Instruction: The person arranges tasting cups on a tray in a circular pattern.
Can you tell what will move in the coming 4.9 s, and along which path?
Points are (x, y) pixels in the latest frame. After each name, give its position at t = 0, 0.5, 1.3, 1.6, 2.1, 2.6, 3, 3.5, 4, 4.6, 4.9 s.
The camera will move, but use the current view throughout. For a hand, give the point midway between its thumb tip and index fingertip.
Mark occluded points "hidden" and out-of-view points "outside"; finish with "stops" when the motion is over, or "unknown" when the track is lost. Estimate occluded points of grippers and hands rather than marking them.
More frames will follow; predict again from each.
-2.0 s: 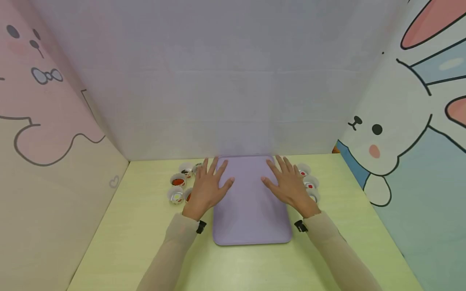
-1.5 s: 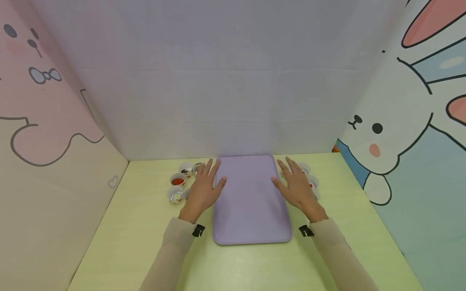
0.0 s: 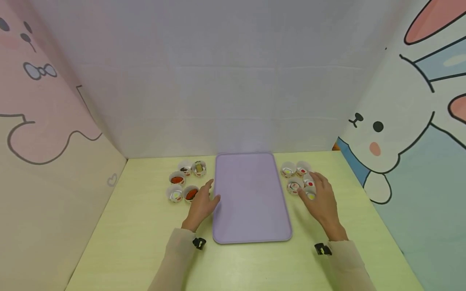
small cup with pale yellow piece: (311, 195) (311, 195) (311, 195) (311, 195) (311, 195) (311, 195) (312, 195) (313, 197) (314, 191) (305, 177) (298, 169)
left hand: (215, 188) (215, 191) (213, 195) stops
right hand: (304, 181) (311, 186) (317, 190) (315, 191) (310, 192) (309, 193) (309, 194) (310, 196) (311, 190) (302, 176) (294, 169)

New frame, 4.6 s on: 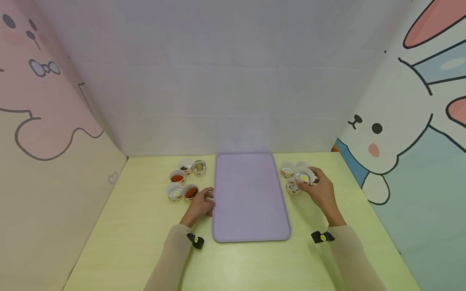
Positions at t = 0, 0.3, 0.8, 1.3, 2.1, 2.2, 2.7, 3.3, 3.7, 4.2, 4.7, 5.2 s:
small cup with pale yellow piece: (305, 176) (298, 169) (281, 160) (266, 158) (253, 160) (252, 161) (248, 166) stops
right hand: (302, 175) (294, 168) (277, 160) (264, 159) (249, 161) (249, 161) (246, 166) (246, 167) (249, 165) (253, 161) (257, 160) (271, 162)

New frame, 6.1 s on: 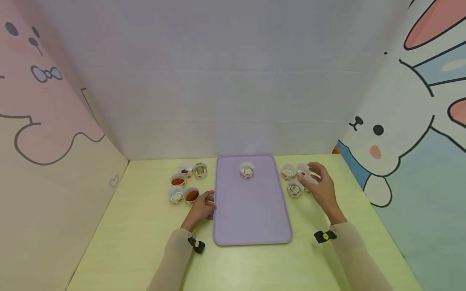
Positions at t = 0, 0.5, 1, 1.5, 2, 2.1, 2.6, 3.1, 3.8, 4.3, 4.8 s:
small cup with red piece: (311, 184) (311, 184) (311, 184) (311, 184) (311, 184) (311, 184) (312, 184) (319, 184) (319, 176) (307, 172) (290, 170)
right hand: (303, 170) (317, 175) (317, 181) (312, 182) (308, 182) (307, 183) (308, 183) (315, 183) (314, 176) (304, 171) (286, 169)

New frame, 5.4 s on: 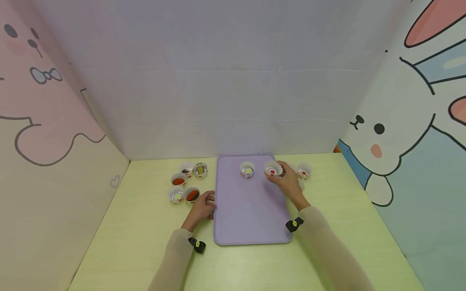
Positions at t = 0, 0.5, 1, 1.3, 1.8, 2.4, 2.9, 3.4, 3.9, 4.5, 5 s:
small cup with red piece: (273, 169) (267, 171) (264, 173) stops
right hand: (270, 170) (265, 172) (261, 175) (260, 176) (259, 176) (260, 171) (262, 167) (269, 165) (281, 164) (295, 172) (298, 180)

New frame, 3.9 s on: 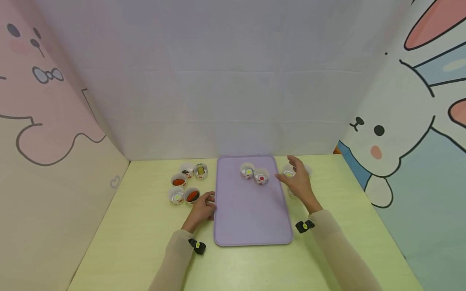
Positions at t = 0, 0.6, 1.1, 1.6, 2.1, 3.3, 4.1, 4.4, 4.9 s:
small cup with pinkish-white piece: (297, 189) (297, 189) (297, 189) (297, 189) (296, 189) (298, 189) (298, 184) (295, 183) (283, 182)
right hand: (281, 165) (295, 173) (298, 181) (297, 185) (295, 187) (296, 189) (297, 184) (292, 182) (281, 182)

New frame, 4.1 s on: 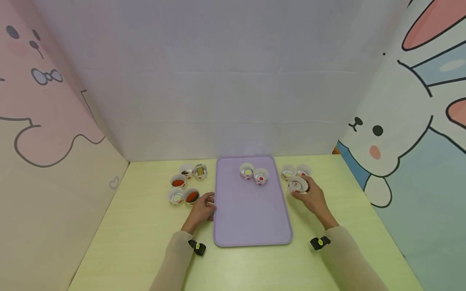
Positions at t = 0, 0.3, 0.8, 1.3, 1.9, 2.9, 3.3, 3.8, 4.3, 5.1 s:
small cup with pinkish-white piece: (298, 184) (295, 183) (283, 182) (273, 185) (269, 187) stops
right hand: (296, 184) (291, 183) (280, 182) (271, 185) (267, 189) (266, 189) (268, 187) (272, 184) (287, 174) unknown

